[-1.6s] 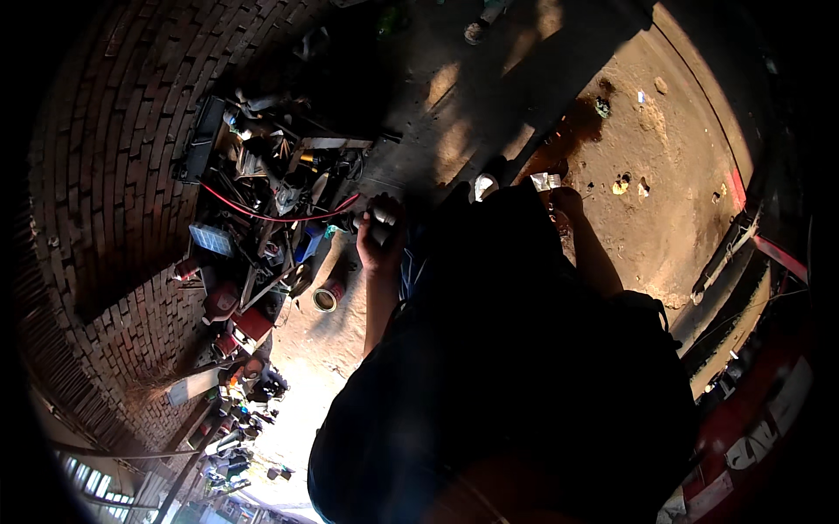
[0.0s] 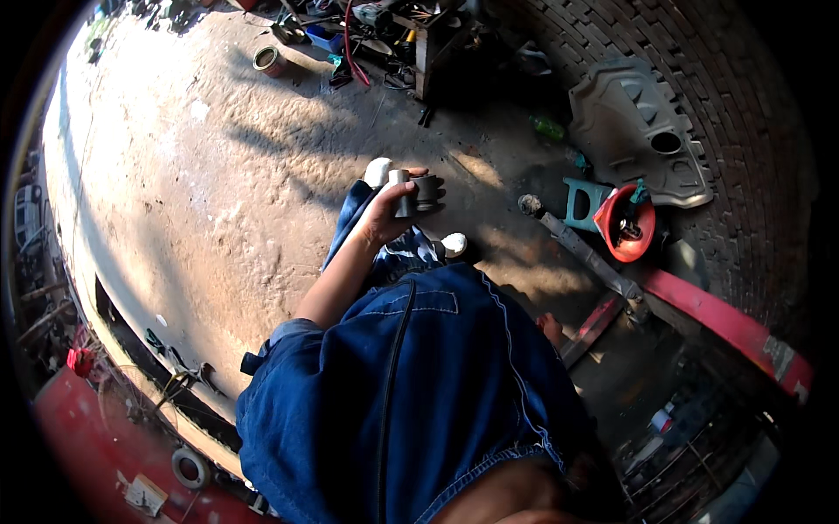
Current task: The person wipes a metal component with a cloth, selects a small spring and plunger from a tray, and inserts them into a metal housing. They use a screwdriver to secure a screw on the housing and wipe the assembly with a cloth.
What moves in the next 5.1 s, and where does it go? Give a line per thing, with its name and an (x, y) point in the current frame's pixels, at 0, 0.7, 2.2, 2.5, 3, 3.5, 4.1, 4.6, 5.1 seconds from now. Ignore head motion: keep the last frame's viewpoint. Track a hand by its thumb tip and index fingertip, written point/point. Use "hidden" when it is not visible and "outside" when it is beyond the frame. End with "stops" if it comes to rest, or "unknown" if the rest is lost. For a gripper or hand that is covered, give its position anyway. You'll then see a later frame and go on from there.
pair of metal sockets: (414, 194) (250, 172) (285, 147) (295, 157) (279, 161) (288, 163) (290, 152) (290, 165) (290, 169)
long yellow-handled screwdriver: hidden hidden (346, 141) (312, 160) (287, 160) (297, 161) (298, 150) (298, 165) (298, 167)
long dark rod with gray grip: hidden hidden hidden hidden hidden (328, 20) (369, 67) (371, 67) (356, 66)
left hand: (411, 184)/(425, 171) (241, 172)/(255, 168) (276, 143)/(294, 149) (287, 154)/(304, 159) (270, 159)/(284, 161) (281, 160)/(295, 165) (281, 150)/(298, 153) (281, 162)/(297, 166) (281, 166)/(297, 169)
right hand: (545, 311)/(543, 313) (367, 94)/(370, 93) (330, 156)/(340, 150) (313, 176)/(322, 168) (315, 44)/(316, 48) (332, 9)/(326, 14) (360, 51)/(360, 57) (361, 62)/(362, 66) (353, 39)/(368, 33)

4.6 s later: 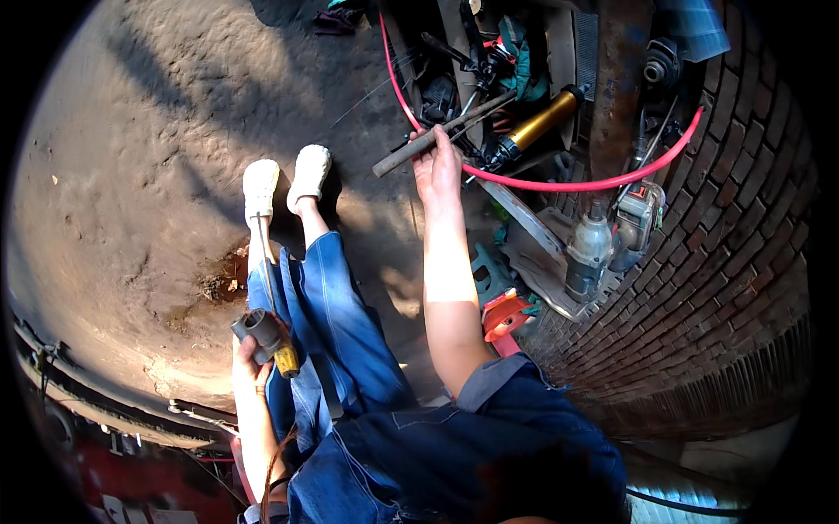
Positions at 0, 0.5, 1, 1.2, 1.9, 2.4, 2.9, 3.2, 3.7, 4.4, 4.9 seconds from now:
pair of metal sockets: (258, 333) (259, 340) (267, 337) (266, 339) (256, 281) (255, 180) (264, 143) (256, 141) (262, 123) (262, 129) (303, 205)
long yellow-handled screwdriver: (283, 350) (285, 355) (289, 354) (288, 356) (281, 295) (275, 175) (283, 143) (279, 144) (284, 125) (286, 135) (332, 209)
long dark rod with gray grip: (439, 135) (427, 134) (436, 110) stops
large teal rag: (523, 65) (523, 65) (543, 65) (548, 83) (353, 64) (332, 37) (358, 23) (349, 23) (279, 41) (273, 52) (298, 50)
dark maroon rag: (337, 21) (337, 21) (337, 21) (337, 21) (337, 21) (332, 13) outside outside (283, 15) (284, 32) (277, 115)
patterned teal rag: outside outside outside outside outside outside outside outside outside (233, 19) (199, 138)
left hand: (249, 339)/(260, 314) (250, 345)/(260, 318) (258, 343)/(266, 316) (256, 345)/(264, 320) (246, 287)/(263, 258) (246, 185)/(260, 171) (256, 149)/(274, 136) (251, 146)/(268, 136) (257, 127)/(273, 118) (258, 132)/(272, 120) (294, 204)/(299, 188)
right hand: (438, 126)/(431, 128) (475, 89)/(498, 94) (547, 77)/(548, 86) (568, 81)/(563, 78) (358, 49)/(363, 41) (337, 29)/(336, 22) (354, 3)/outside outside (286, 8)/(291, 0) (273, 28)/(273, 20) (260, 111)/(258, 100)

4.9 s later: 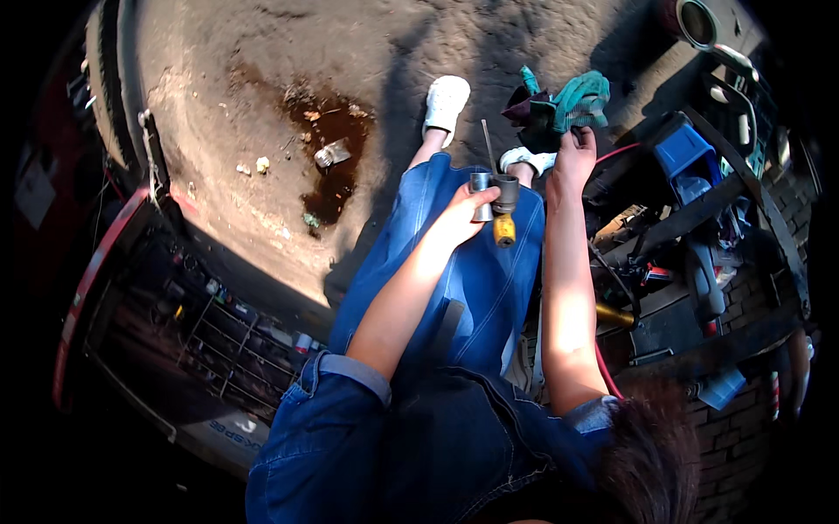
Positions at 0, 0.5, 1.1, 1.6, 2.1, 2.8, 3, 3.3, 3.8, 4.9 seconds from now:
pair of metal sockets: (493, 195) (440, 241) (397, 242) (387, 254) (424, 266) (397, 270) (387, 275) (385, 261) (443, 256) (336, 335)
long yellow-handled screwdriver: (503, 223) (450, 262) (411, 238) (405, 271) (436, 288) (412, 291) (405, 296) (406, 281) (465, 278) (348, 345)
large teal rag: (579, 100) (345, 153) stops
dark maroon rag: (524, 110) (416, 137) (325, 172) (325, 172) (325, 172) (325, 172) (325, 172) (325, 172) hidden hidden
patterned teal rag: (534, 86) (317, 163) (320, 216) hidden hidden hidden hidden hidden hidden hidden
small teal cloth scrap: hidden hidden hidden hidden hidden (579, 296) (533, 258) (670, 203) (712, 214) (287, 245)
maroon rag with white trim: (731, 213) (731, 213) (731, 213) (731, 213) (731, 213) (731, 213) (731, 213) (731, 213) (721, 201) (350, 178)
left hand: (494, 190)/(501, 182) (437, 237)/(448, 233) (390, 234)/(414, 225) (379, 247)/(407, 234) (417, 263)/(440, 251) (390, 265)/(417, 255) (377, 270)/(410, 260) (378, 254)/(408, 243) (435, 254)/(458, 235) (326, 336)/(337, 319)
right hand: (558, 126)/(566, 120) (324, 201)/(333, 175) (384, 255)/(388, 245) (535, 288)/(536, 282) (620, 285)/(618, 277) (577, 297)/(578, 294) (545, 264)/(550, 264) (674, 209)/(685, 222) (724, 223)/(723, 225) (290, 250)/(295, 242)

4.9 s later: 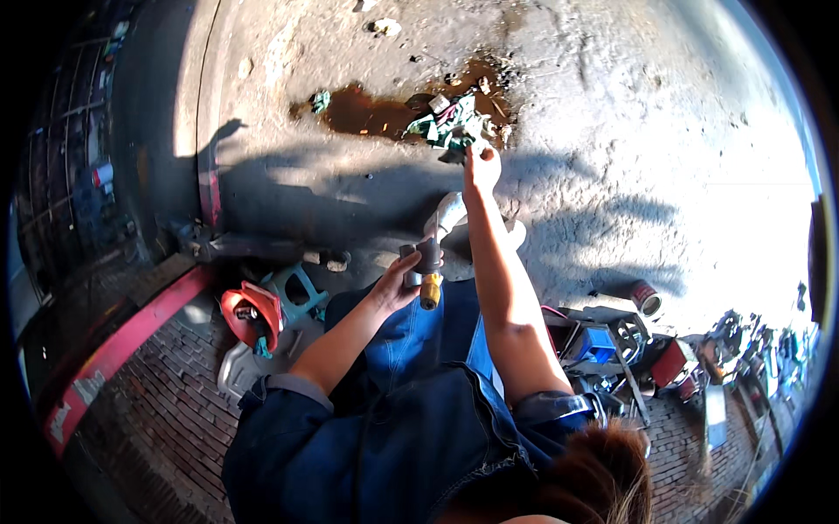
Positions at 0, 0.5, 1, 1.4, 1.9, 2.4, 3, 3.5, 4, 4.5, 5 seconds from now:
pair of metal sockets: (419, 259) (401, 268) (373, 306) (286, 303) (221, 298) (198, 294) (194, 265) (191, 247) (227, 209) (357, 291) (514, 361)
long yellow-handled screwdriver: (430, 284) (420, 286) (393, 323) (300, 319) (230, 295) (210, 291) (209, 269) (206, 253) (242, 232) (355, 308) (492, 374)
small teal cloth scrap: (472, 139) (352, 112) stops
maroon rag with white trim: (461, 147) (367, 135) stops
left hand: (420, 251)/(435, 247) (393, 270)/(409, 263) (358, 309)/(375, 291) (273, 303)/(288, 286) (212, 297)/(216, 278) (183, 297)/(186, 274) (180, 270)/(191, 243) (177, 249)/(190, 227) (214, 205)/(244, 197) (352, 285)/(381, 281) (527, 365)/(528, 349)
right hand: (472, 146)/(479, 149) (484, 201)/(483, 205) (573, 268)/(571, 269) (547, 294)/(546, 294) (438, 219)/(440, 219) (484, 171)/(482, 173) (492, 236)/(490, 238) (473, 227)/(472, 224) (420, 339)/(418, 335) (436, 364)/(434, 358) (505, 371)/(504, 367)

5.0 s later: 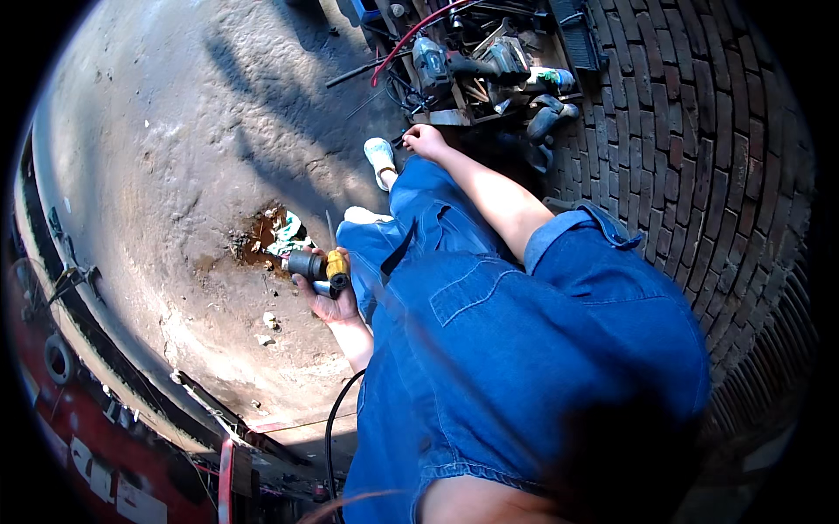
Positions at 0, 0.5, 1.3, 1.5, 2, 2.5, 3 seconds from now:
pair of metal sockets: (309, 271) (265, 214) (317, 313) (355, 351) (391, 394) (374, 409) (375, 424)
long yellow-handled screwdriver: (337, 266) (293, 216) (342, 305) (373, 340) (399, 384) (379, 394) (379, 411)
small teal cloth scrap: (551, 84) (546, 84) (319, 67) (242, 229) (366, 330) (366, 330) hidden
left hand: (294, 282)/(302, 253) (245, 215)/(264, 193) (310, 328)/(308, 304) (351, 363)/(346, 341) (390, 403)/(384, 391) (373, 421)/(363, 405) (379, 436)/(367, 422)
right hand: (402, 135)/(401, 135) (532, 85)/(538, 87) (309, 84)/(310, 66) (246, 241)/(238, 230) (317, 303)/(313, 293) (437, 160)/(441, 159) (375, 159)/(380, 160)

